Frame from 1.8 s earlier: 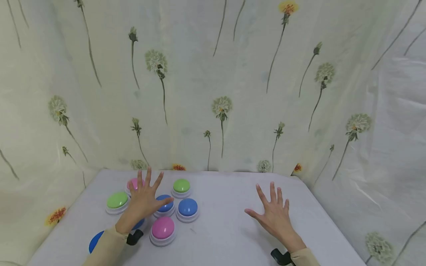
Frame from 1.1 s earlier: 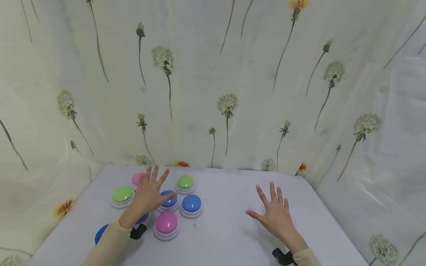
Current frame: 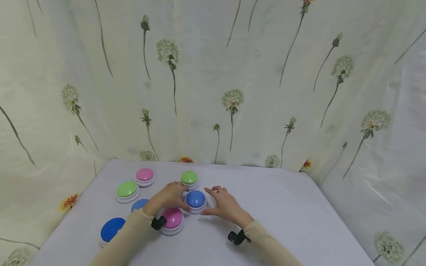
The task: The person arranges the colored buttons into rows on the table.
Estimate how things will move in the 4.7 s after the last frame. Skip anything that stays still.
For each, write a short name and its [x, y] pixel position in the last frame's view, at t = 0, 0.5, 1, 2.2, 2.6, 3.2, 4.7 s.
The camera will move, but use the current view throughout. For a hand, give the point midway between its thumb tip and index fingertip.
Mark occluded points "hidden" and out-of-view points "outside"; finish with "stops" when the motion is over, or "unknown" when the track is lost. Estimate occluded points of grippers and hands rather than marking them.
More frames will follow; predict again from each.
blue button with white base: [196, 200] [196, 200] [196, 201] [216, 200] [220, 196] stops
left hand: [200, 198] [199, 202] [200, 202] [220, 200] [224, 196] [223, 196] [219, 189]
right hand: [212, 198] [209, 202] [208, 202] [228, 199] [232, 196] [231, 195] [230, 190]

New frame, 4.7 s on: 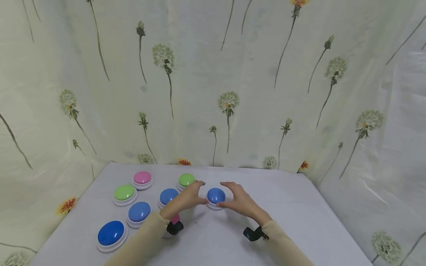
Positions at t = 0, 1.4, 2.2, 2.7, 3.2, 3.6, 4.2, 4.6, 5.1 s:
pink button with white base: [175, 219] [175, 219] [170, 221] [171, 220] [178, 212] [191, 206] [222, 208] [234, 213] [242, 213]
left hand: [215, 190] [174, 214] [174, 222] [176, 221] [182, 213] [194, 206] [223, 209] [235, 214] [244, 216]
right hand: [226, 192] [206, 214] [187, 220] [184, 221] [190, 212] [201, 206] [231, 209] [242, 214] [252, 213]

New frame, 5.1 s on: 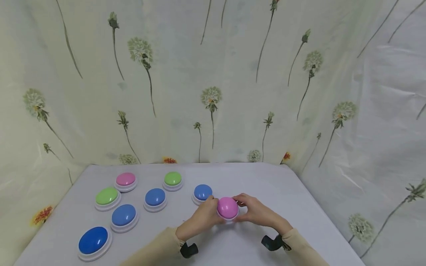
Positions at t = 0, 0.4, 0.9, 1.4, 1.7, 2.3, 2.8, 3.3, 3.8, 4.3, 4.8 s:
pink button with white base: [228, 208] [232, 202] [231, 196] [231, 194] stops
left hand: [231, 210] [234, 205] [233, 198] [232, 193] [233, 192] [233, 184] [218, 186] [189, 195] [163, 184] [155, 183] [158, 193]
right hand: [238, 207] [242, 200] [242, 194] [243, 193] [243, 192] [240, 185] [228, 185] [204, 197] [188, 188] [176, 182] [168, 194]

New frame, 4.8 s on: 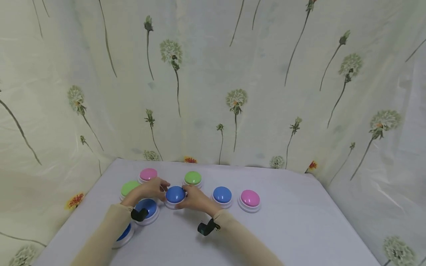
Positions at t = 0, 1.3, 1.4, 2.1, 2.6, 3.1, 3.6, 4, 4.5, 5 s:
blue button with white base: [175, 196] [175, 192] [175, 192] [204, 190] [228, 200] [249, 208] [276, 226] [281, 225] [281, 223] [282, 215]
left hand: [178, 191] [180, 190] [181, 190] [208, 190] [229, 199] [250, 206] [274, 224] [279, 224] [280, 222] [283, 218]
right hand: [188, 194] [189, 191] [190, 190] [216, 190] [239, 199] [259, 206] [285, 224] [290, 222] [291, 221] [297, 215]

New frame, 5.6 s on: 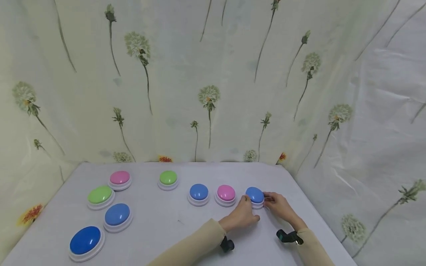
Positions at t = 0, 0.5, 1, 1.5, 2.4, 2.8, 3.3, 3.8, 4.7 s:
left hand: [259, 203] [258, 202] [255, 199] [232, 200] [176, 187] [166, 177] [166, 176] [170, 180] [173, 178]
right hand: [269, 196] [270, 194] [267, 189] [246, 191] [204, 192] [194, 181] [184, 177] stops

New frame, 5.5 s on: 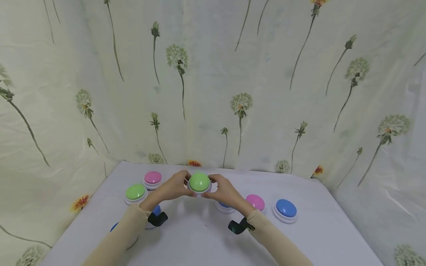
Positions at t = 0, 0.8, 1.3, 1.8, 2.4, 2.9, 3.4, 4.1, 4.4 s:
green button with white base: [200, 183] [232, 201] [268, 211] [301, 230] [312, 237] [315, 245] [323, 237] [321, 219] [321, 219]
left hand: [204, 186] [235, 203] [269, 212] [300, 230] [310, 237] [314, 245] [320, 242] [328, 241] [326, 241]
right hand: [212, 185] [245, 202] [279, 212] [310, 230] [322, 239] [327, 247] [338, 242] [338, 226] [338, 226]

